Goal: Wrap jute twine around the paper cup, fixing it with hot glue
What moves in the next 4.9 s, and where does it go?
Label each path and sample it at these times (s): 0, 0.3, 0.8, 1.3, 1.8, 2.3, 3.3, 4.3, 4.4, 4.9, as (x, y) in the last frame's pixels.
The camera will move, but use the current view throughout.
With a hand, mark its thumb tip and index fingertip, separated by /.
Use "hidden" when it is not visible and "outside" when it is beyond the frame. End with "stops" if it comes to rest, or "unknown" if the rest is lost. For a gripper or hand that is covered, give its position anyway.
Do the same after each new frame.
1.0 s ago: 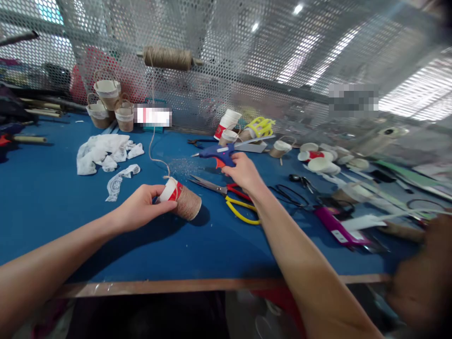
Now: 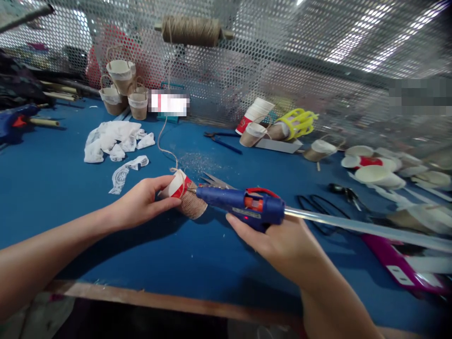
blue hot glue gun: (244, 204) (241, 210) (240, 213) (238, 215) (247, 210) (251, 201) (249, 198) (240, 213) (240, 214) (245, 195)
right hand: (235, 218)/(222, 213) (234, 214)/(225, 221) (237, 219)/(227, 222) (234, 219)/(228, 223) (244, 215)/(233, 221) (235, 213)/(234, 218) (232, 210)/(257, 235) (233, 222)/(230, 227) (232, 222)/(232, 227) (230, 206)/(247, 222)

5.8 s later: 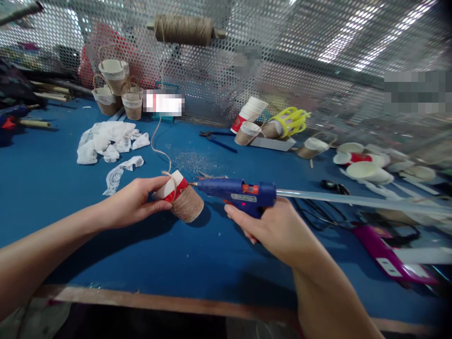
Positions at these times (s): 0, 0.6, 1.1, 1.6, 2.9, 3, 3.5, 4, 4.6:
twine-wrapped paper cup: (183, 198) (183, 197) (183, 198) (183, 198) (192, 213) (193, 213) stops
blue hot glue gun: (240, 193) (240, 198) (251, 160) (231, 162) (235, 168) stops
jute twine strand: (153, 141) (153, 141) (153, 141) (153, 141) (182, 142) stops
left hand: (175, 202)/(175, 199) (175, 202)/(177, 200) (174, 202)/(175, 198) (175, 202)/(168, 203) (181, 217)/(181, 216) (182, 218)/(181, 217) (181, 224)/(183, 223) (180, 224)/(184, 222) (182, 226)/(187, 216)
right hand: (225, 208)/(243, 224) (224, 211)/(244, 229) (240, 170)/(243, 173) (225, 158)/(228, 156) (203, 186)/(205, 187) (204, 188)/(204, 188) (207, 187)/(208, 191) (210, 187)/(209, 191) (203, 186)/(204, 197)

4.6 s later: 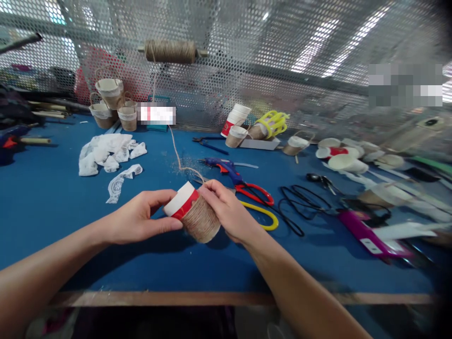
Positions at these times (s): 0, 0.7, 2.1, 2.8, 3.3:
twine-wrapped paper cup: (194, 214) (181, 210) (188, 205) (188, 197) (185, 195)
blue hot glue gun: (227, 169) (227, 169) (227, 169) (226, 164) (238, 160)
jute twine strand: (176, 151) (168, 153) (162, 149) stops
left hand: (183, 224)/(187, 215) (191, 217)/(189, 213) (183, 212)/(185, 213) (178, 204)/(183, 201) (177, 203)/(178, 201)
right hand: (199, 187)/(201, 197) (189, 199)/(191, 205) (206, 184)/(205, 182) (224, 168)/(227, 165) (228, 178)/(225, 178)

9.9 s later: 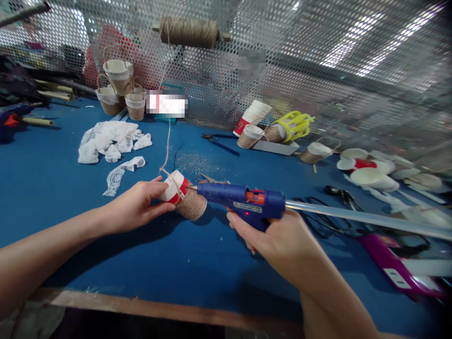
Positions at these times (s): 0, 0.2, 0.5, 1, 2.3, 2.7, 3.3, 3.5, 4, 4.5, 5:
twine-wrapped paper cup: hidden (187, 198) (187, 198) (186, 198) (183, 195) (185, 196) (187, 198) (187, 198) (187, 198) (188, 198) (184, 188)
blue hot glue gun: (246, 202) (251, 201) (250, 195) (249, 195) (238, 213) (252, 205) (250, 192) (248, 191) (248, 192) (252, 195) (252, 166)
right hand: (229, 215)/(241, 231) (229, 215)/(241, 231) (233, 209)/(243, 224) (233, 211)/(242, 223) (231, 230)/(224, 228) (234, 215)/(234, 220) (232, 207)/(245, 228) (232, 206)/(249, 230) (231, 207)/(244, 228) (233, 210)/(250, 233) (240, 175)/(242, 181)

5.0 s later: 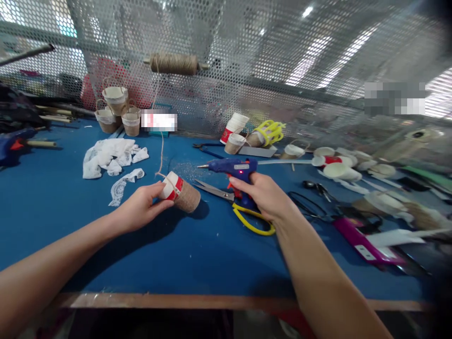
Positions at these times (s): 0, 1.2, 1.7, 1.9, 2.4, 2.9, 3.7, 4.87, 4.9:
twine-wrapped paper cup: (182, 193) (188, 204) (195, 217) (195, 219) (198, 223) (197, 220) (191, 219) stops
blue hot glue gun: (237, 169) hidden (219, 174) stops
jute twine strand: (162, 151) (160, 152) (179, 156) (186, 157) (188, 159) (184, 158) stops
left hand: (173, 201)/(174, 202) (178, 209)/(178, 209) (183, 222)/(184, 222) (183, 225)/(184, 226) (183, 231)/(188, 233) (184, 229)/(185, 231) (187, 225)/(188, 224) (168, 184)/(162, 198) (167, 182)/(161, 200)
right hand: (228, 178)/(230, 182) (184, 182)/(189, 187) (201, 189)/(207, 196) (201, 191)/(206, 197) (200, 194)/(203, 201) (198, 192)/(206, 205) (197, 196)/(203, 205) (194, 199)/(198, 206) (194, 199)/(198, 206)

